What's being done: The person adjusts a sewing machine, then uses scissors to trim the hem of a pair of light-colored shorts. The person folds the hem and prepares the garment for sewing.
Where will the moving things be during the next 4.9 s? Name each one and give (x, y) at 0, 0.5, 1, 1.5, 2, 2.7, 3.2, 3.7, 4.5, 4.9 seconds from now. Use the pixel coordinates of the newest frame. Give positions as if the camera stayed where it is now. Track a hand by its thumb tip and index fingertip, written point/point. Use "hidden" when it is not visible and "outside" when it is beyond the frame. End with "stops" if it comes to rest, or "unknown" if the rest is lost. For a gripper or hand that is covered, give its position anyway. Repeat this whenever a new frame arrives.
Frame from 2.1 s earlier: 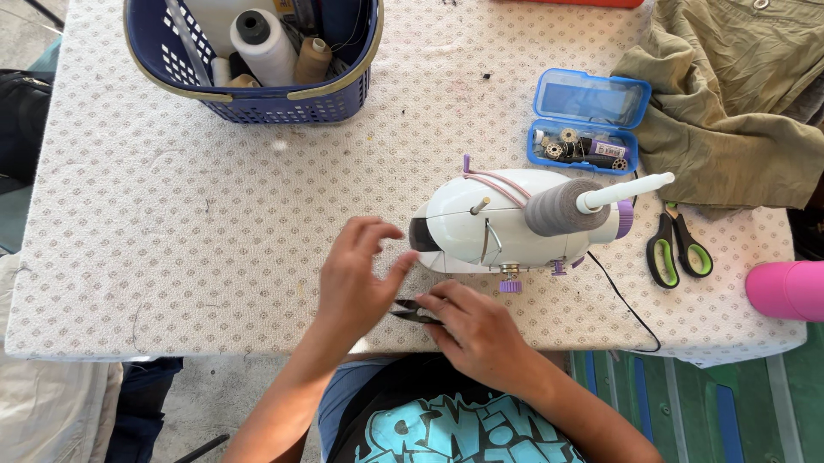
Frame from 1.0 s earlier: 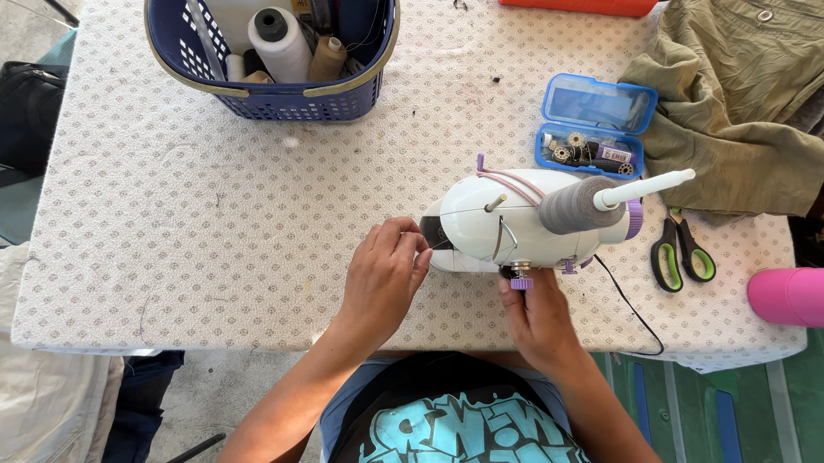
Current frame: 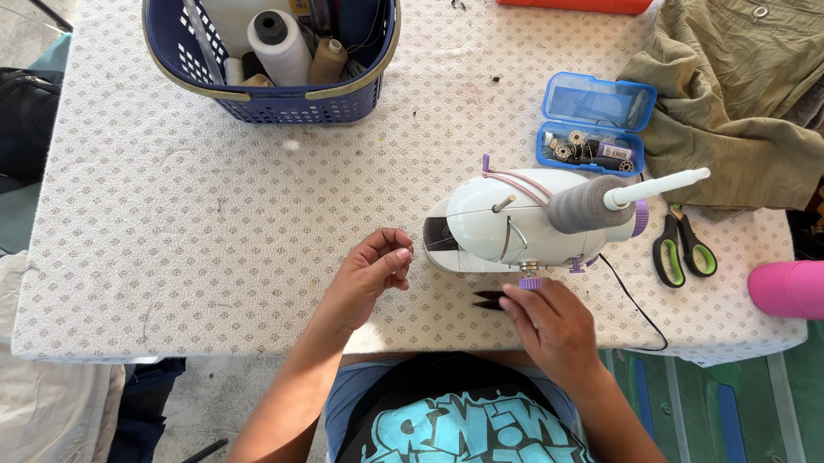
black thread snips: (496, 301) (521, 303) (521, 303) (521, 303) (521, 303) (521, 303) (521, 303) (497, 302) (504, 299) (659, 267)
left hand: (405, 252)/(410, 247) (422, 266)/(436, 267) (452, 283)/(453, 289) (448, 286)/(452, 293) (461, 281)/(467, 284) (436, 271)/(453, 285) (453, 273)/(443, 274) (439, 262)/(444, 243) (444, 197)/(444, 193) (439, 180)/(440, 181)
right hand: (502, 305)/(509, 287) (476, 271)/(483, 269) (460, 296)/(463, 285) (475, 251)/(483, 250) (456, 310)/(463, 303) (437, 300)/(433, 284) (454, 328)/(450, 314) (495, 308)/(495, 293) (519, 315)/(517, 288) (691, 256)/(675, 258)

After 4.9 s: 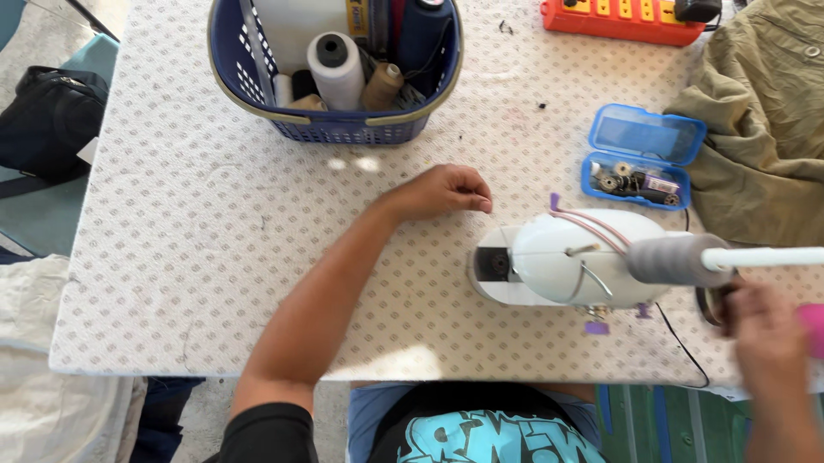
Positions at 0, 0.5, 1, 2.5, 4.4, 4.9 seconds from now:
black thread snips: (709, 304) hidden hidden (676, 274) (656, 273) (656, 273)
left hand: (490, 208)/(490, 207) (483, 196)/(481, 195) (487, 193)/(485, 188) (504, 117)/(532, 68) (449, 173)/(455, 158) unknown
right hand: (741, 293)/(722, 293) (538, 200)/(531, 208) (498, 199)/(509, 215) (678, 275)/(698, 261) unknown

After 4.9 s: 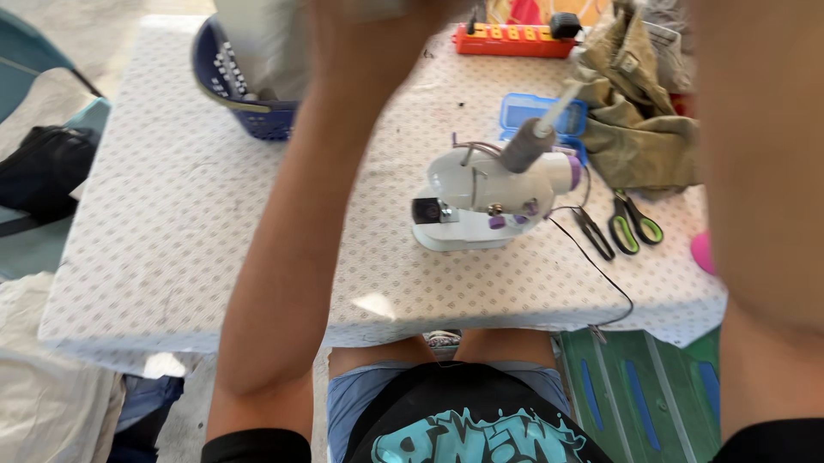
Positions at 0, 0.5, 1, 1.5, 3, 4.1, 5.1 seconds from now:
light gray-beige shorts: hidden (199, 143) (245, 138) (259, 158) (294, 133) stops
blue plastic basket of sewing supplies: (251, 90) (251, 90) (251, 90) (315, 42) (321, 6) stops
olive green garment: (633, 122) (633, 122) (633, 122) (633, 122) (641, 106) hidden (627, 110)

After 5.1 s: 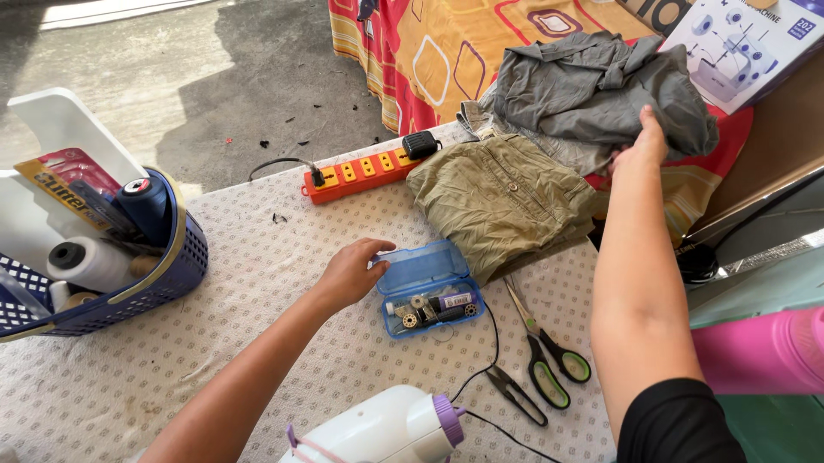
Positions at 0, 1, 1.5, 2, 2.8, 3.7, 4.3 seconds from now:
bundle of dark gray and cream garments: (599, 100) (562, 140) (539, 165) (530, 181) (390, 250) stops
left hand: (386, 265)/(392, 247) (372, 264)/(379, 247) (368, 263)/(374, 245) (309, 296)/(317, 270) outside outside outside

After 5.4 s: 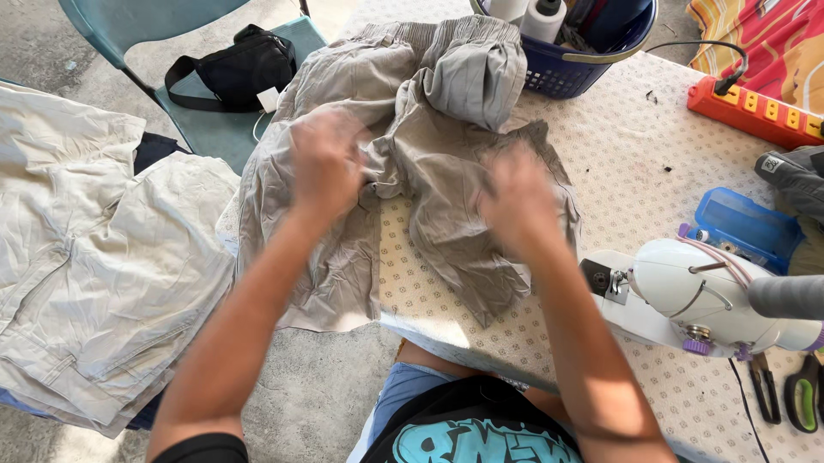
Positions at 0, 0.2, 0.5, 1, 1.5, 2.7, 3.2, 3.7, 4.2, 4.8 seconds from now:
light gray-beige shorts: (399, 167) (404, 159) (416, 160) (419, 176) (437, 173) (429, 200) (417, 200) (392, 181) (390, 179) (384, 184)
left hand: (354, 154)/(357, 127) (418, 189)/(418, 178) (502, 111)/(476, 60) (419, 30)/(422, 31) (466, 26)/outside (402, 241)/(385, 215) (391, 211)/(374, 164) (369, 175)/(351, 123) (391, 297)/(362, 240) (376, 322)/(382, 309)
right hand: (476, 203)/(496, 164) (467, 310)/(465, 249) (506, 299)/(502, 284) (488, 358)/(470, 346) (480, 364)/(473, 341) (573, 356)/(577, 326) (550, 335)/(540, 311) (521, 267)/(505, 246) (545, 311)/(523, 272) (541, 318)/(509, 299)

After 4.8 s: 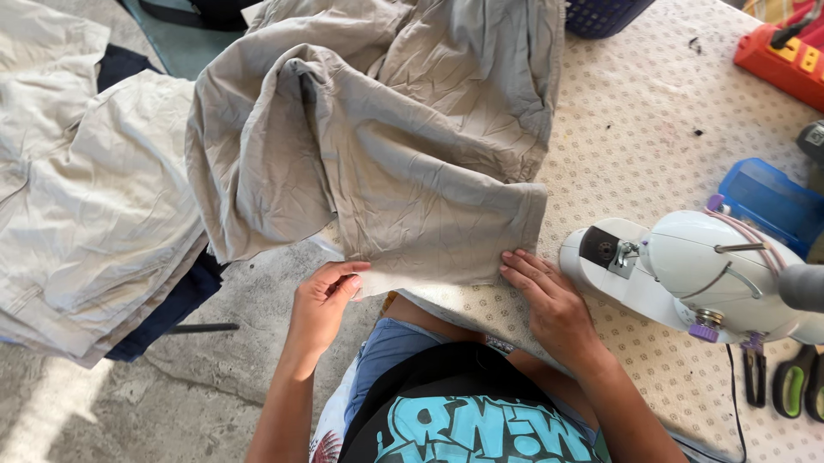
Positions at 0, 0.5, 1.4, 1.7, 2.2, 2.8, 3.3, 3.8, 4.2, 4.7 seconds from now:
black and green scissors: (801, 379) (801, 379) (801, 379) (805, 376) outside (617, 344) (624, 337) (589, 343) (520, 240) (479, 221)
light gray-beige shorts: (380, 129) (380, 139) (406, 131) (406, 131) (406, 131) (406, 131) (393, 149) (397, 132) (395, 111) (391, 96)
left hand: (362, 279)/(369, 266) (364, 294)/(374, 273) (565, 320)/(578, 316) (541, 293)/(557, 286) (540, 280)/(552, 237) (427, 288)/(439, 269) (370, 283)/(365, 274) (398, 266)/(393, 259) (420, 190)/(427, 182) (422, 188)/(431, 180)
right hand: (536, 288)/(505, 266) (529, 287)/(503, 272) outside (787, 387)/outside outside/(764, 462) (639, 380)/(651, 348) (655, 384)/(673, 358) (567, 381)/(581, 343) (499, 296)/(533, 243) (461, 271)/(498, 229)

